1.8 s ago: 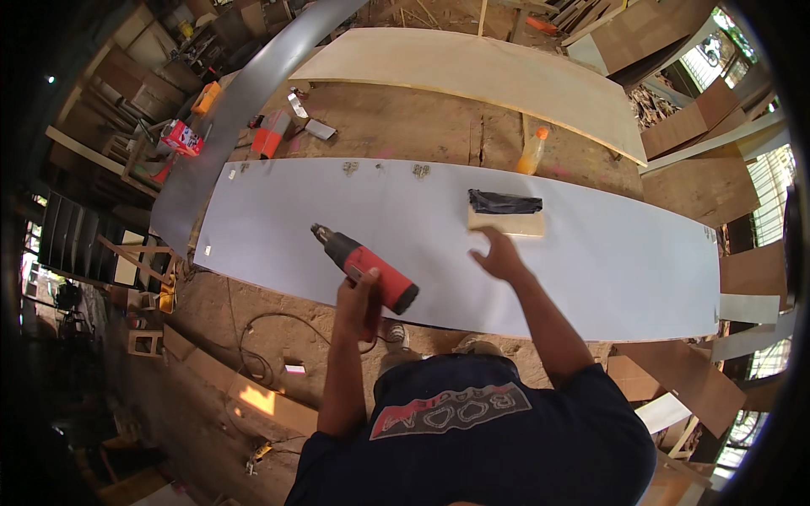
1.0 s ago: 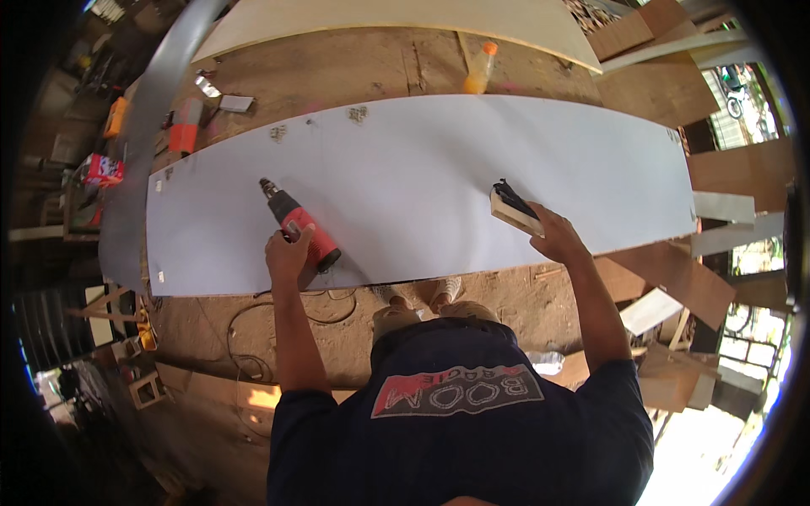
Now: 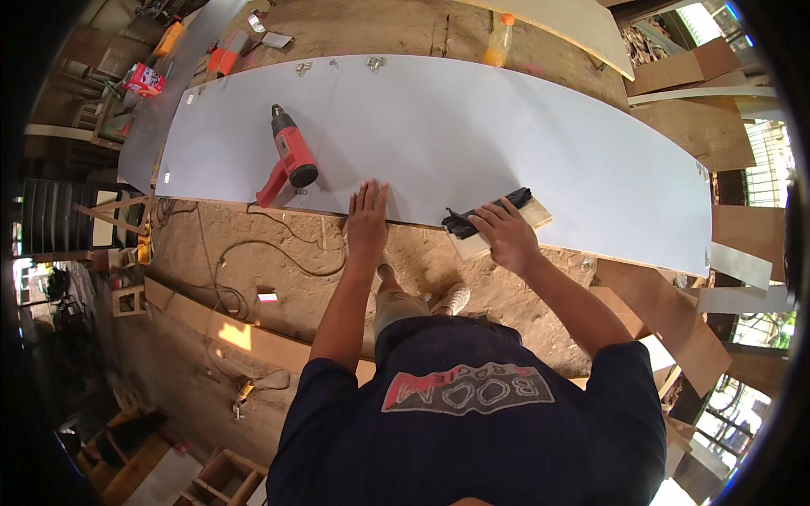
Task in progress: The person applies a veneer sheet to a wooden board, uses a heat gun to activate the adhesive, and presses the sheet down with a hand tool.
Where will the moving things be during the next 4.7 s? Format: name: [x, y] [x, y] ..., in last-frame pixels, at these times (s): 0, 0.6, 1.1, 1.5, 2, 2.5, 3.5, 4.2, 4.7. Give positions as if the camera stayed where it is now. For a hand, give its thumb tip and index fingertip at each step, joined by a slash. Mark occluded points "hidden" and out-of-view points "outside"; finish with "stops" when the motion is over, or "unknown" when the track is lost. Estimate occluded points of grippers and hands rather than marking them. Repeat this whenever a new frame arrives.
wooden block with black cloth: [497, 223] [482, 198] [471, 208] [480, 218] [489, 218] [476, 171] [485, 164] [495, 198] [496, 118]
right hand: [494, 237]/[477, 215] [471, 208]/[459, 187] [467, 218]/[448, 195] [481, 229]/[460, 208] [484, 226]/[466, 203] [470, 183]/[464, 162] [487, 167]/[479, 149] [499, 203]/[484, 185] [487, 118]/[486, 108]

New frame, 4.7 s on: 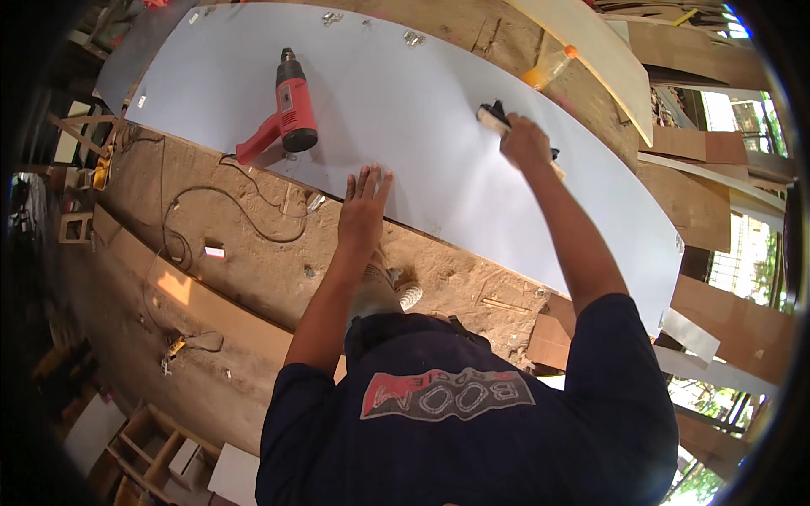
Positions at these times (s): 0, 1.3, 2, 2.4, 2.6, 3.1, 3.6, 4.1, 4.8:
wooden block with black cloth: [520, 140] [496, 209] [497, 214] [490, 208] [473, 198] [470, 190] [491, 198] [449, 168] [462, 167]
left hand: [373, 202]/[386, 171] [501, 251]/[485, 240] [499, 245]/[487, 238] [497, 246]/[487, 242] [499, 248]/[492, 245] [497, 253]/[486, 248] [478, 264]/[459, 258] [460, 253]/[440, 246] [458, 236]/[410, 236]
right hand: [508, 135]/[510, 125] [501, 215]/[466, 217] [498, 214]/[461, 220] [490, 212]/[455, 217] [479, 204]/[443, 208] [470, 197]/[436, 196] [488, 206]/[457, 202] [443, 180]/[415, 171] [455, 172]/[454, 157]

